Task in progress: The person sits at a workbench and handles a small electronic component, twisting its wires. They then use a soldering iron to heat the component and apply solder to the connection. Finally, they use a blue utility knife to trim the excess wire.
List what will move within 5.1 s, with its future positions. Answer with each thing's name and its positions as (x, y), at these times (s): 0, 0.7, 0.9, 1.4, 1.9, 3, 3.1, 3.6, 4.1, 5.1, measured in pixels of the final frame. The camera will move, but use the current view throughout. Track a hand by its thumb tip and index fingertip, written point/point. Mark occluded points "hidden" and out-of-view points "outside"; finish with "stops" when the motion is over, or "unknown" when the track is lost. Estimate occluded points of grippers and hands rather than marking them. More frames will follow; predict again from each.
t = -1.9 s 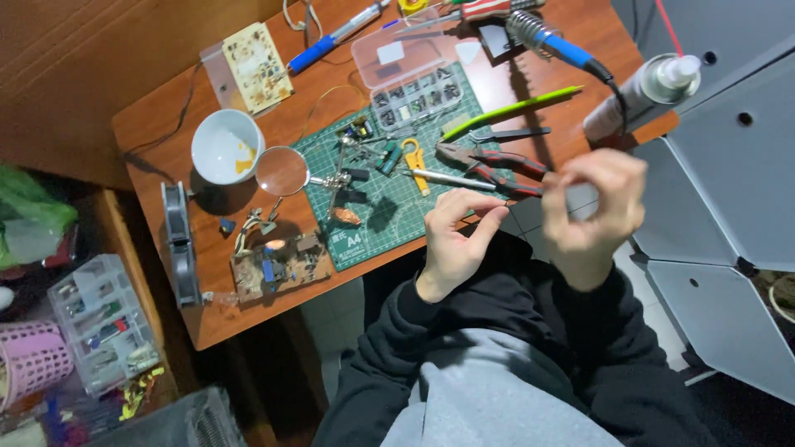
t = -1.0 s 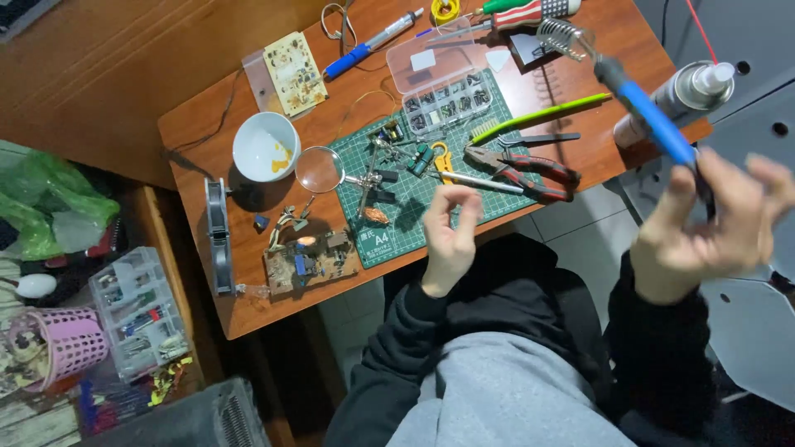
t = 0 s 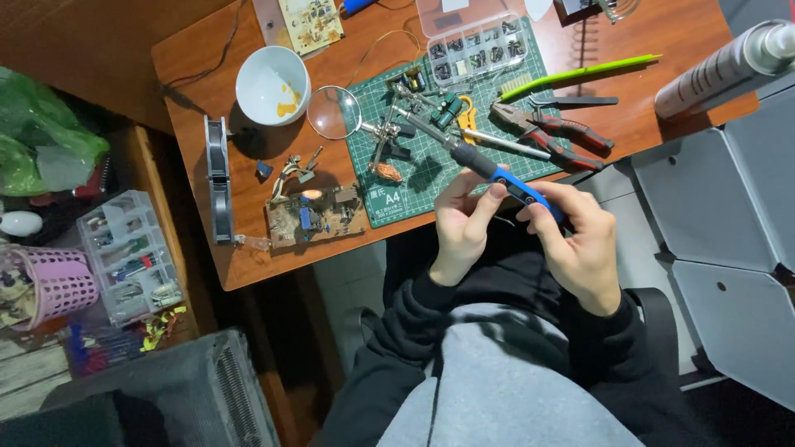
blue soldering iron: (497, 175) (492, 161) (477, 166) (487, 158) (489, 156) (480, 176) (482, 172) (519, 154) (524, 151) (533, 142)
short black wire: (503, 220) (470, 237) (455, 238) hidden hidden hidden hidden hidden hidden (382, 150)
left hand: (504, 182)/(502, 168) (469, 206)/(471, 199) (451, 207)/(456, 200) (444, 208)/(459, 217) (441, 215)/(447, 222) (429, 223)/(445, 226) (433, 223)/(446, 220) (444, 220)/(437, 199) (389, 174)/(362, 165) (367, 151)/(369, 144)
right hand: (534, 202)/(526, 187) (518, 200)/(499, 192) (506, 206)/(484, 197) (511, 202)/(490, 195) (516, 203)/(495, 193) (492, 223)/(473, 218) (492, 220)/(474, 215) (520, 204)/(501, 196) (526, 201)/(506, 193) (535, 193)/(515, 185)

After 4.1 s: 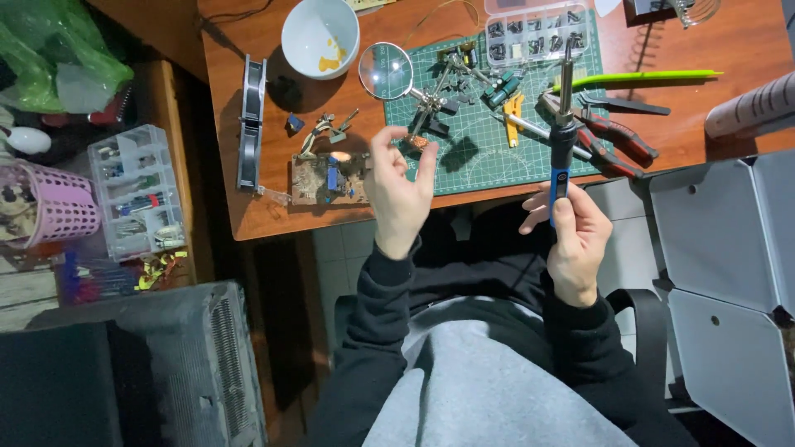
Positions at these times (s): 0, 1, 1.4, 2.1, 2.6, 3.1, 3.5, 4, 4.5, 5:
blue soldering iron: (562, 149) (575, 141) (576, 138) (585, 132) (731, 115) (754, 115) (739, 96) (748, 67) (742, 14) (730, 9)
short black wire: hidden (421, 123) (419, 120) (421, 120) (478, 184) (506, 202) stops
left hand: (428, 145)/(402, 132) (406, 121)/(409, 114) (404, 120)/(405, 111) (421, 123)/(414, 126) (483, 179)/(470, 165) (513, 199)/(503, 181) stops
right hand: (562, 196)/(542, 186) (573, 189)/(552, 179) (574, 188)/(554, 178) (580, 181)/(562, 173) (709, 195)/(725, 173) (743, 196)/(737, 166) (737, 150)/(728, 136) (762, 109)/(777, 89) (767, 56)/(761, 41) (753, 44)/(737, 21)

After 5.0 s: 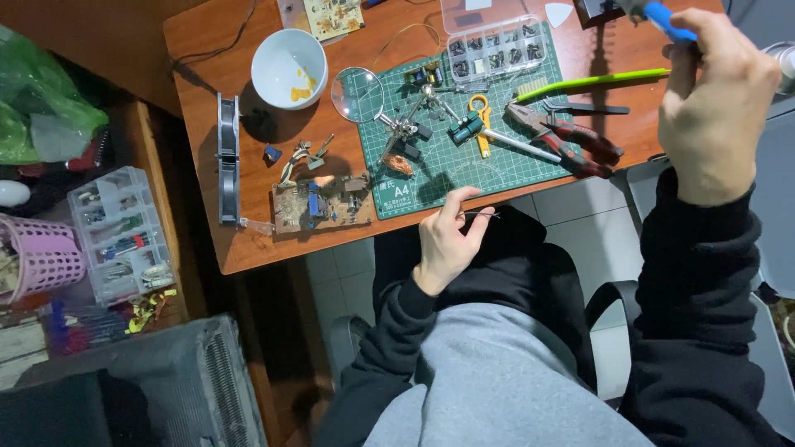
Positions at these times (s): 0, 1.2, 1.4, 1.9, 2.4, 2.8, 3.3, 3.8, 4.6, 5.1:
blue soldering iron: (661, 17) (679, 19) (685, 10) (706, 6) (689, 15) (689, 15) hidden hidden hidden hidden
short black wire: (482, 212) (474, 216) (474, 215) (477, 218) (479, 216) (470, 205) (443, 222) (440, 217) (410, 243) (425, 208)
left hand: (489, 211)/(477, 194) (486, 214)/(471, 195) (484, 214)/(470, 195) (490, 216)/(475, 197) (490, 215)/(476, 194) (468, 199)/(463, 175) (459, 223)/(439, 173) (368, 222)/(372, 229) (361, 209)/(355, 210) (323, 149)/(320, 137)
right hand: (689, 45)/(672, 25) (714, 44)/(716, 28) (718, 25)/(720, 9) (741, 15)/(736, 1) unknown

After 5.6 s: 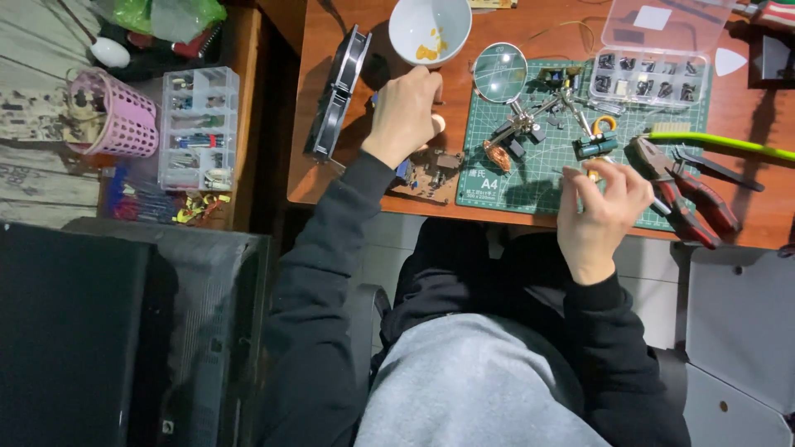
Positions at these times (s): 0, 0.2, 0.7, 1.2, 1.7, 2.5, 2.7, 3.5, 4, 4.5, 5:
short black wire: (549, 184) (562, 172) (574, 176) stops
small metal component with leads: (433, 103) (434, 99) (455, 103) (456, 119) (457, 138) (509, 191) (498, 175) (496, 162) (498, 156) stops
left hand: (432, 114)/(431, 103) (431, 104)/(431, 100) (421, 111)/(432, 104) (457, 101)/(450, 114) (462, 143)/(469, 134) (513, 197)/(514, 182) (497, 179)/(501, 168) (481, 161)/(488, 151) (484, 160)/(492, 151) (484, 165)/(488, 151) (483, 162)/(488, 136)
right hand: (569, 169)/(570, 176) (562, 182)/(565, 181) (463, 186)/(465, 168) (466, 188)/(466, 180) (483, 192)/(478, 181) (550, 190)/(540, 188) (524, 191)/(522, 188) (508, 175)/(507, 163) (506, 168)/(507, 156) (505, 160)/(501, 165) (511, 155)/(503, 162)

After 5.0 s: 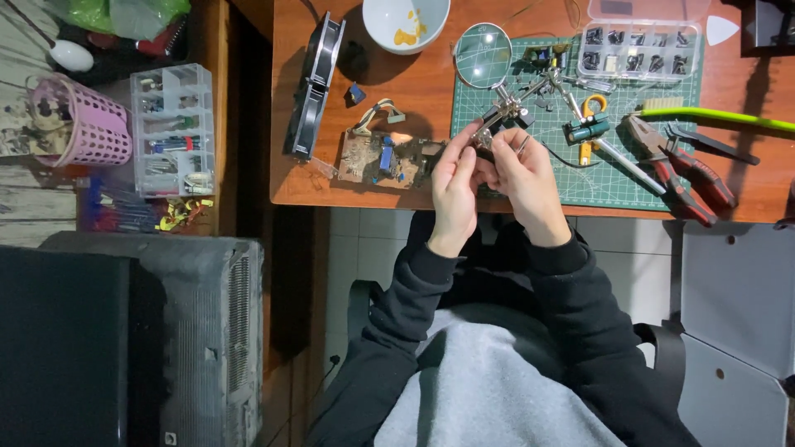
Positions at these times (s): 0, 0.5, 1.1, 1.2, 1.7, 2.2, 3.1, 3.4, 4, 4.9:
small metal component with leads: (484, 140) (518, 159) (530, 161) (530, 162) (526, 168) (520, 169) (531, 183) (529, 185) (522, 188) (517, 188)
left hand: (469, 149)/(473, 121) (495, 166)/(502, 142) (525, 185)/(518, 144) (527, 182)/(519, 142) (526, 177)/(517, 147) (520, 177)/(510, 142) (532, 193)/(520, 163) (533, 191)/(529, 175) (527, 192)/(526, 179) (519, 190)/(528, 174)
right hand: (497, 140)/(490, 147) (532, 159)/(523, 169) (544, 156)/(538, 169) (540, 159)/(535, 172) (540, 162)/(534, 168) (531, 171)/(529, 168) (544, 170)/(538, 176) (540, 178)/(537, 181) (538, 180)/(536, 186) (533, 187)/(532, 180)

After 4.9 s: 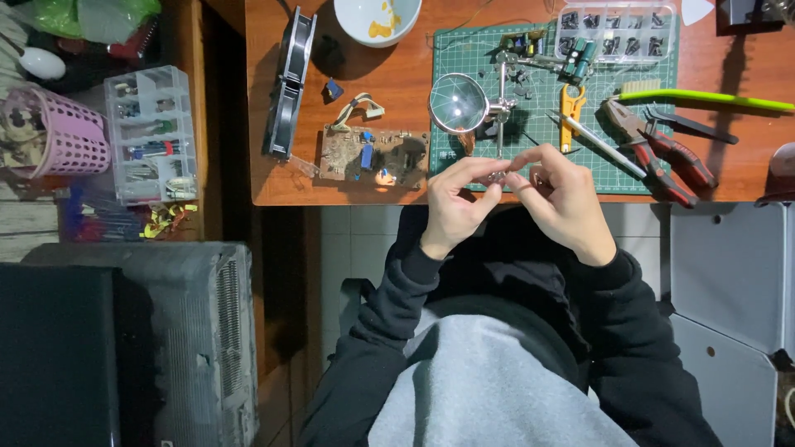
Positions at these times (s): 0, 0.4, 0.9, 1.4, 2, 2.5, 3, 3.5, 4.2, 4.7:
small metal component with leads: (498, 178) (504, 174) (499, 178) (499, 167) (500, 165) (502, 164) (504, 174) (507, 176) stops
right hand: (515, 176)/(513, 169) (511, 178)/(514, 169) (513, 175)/(506, 179) (513, 163)/(509, 162) (519, 169)/(509, 159) (516, 173)/(515, 161) (520, 171)/(520, 169) (526, 173)/(523, 170) stops

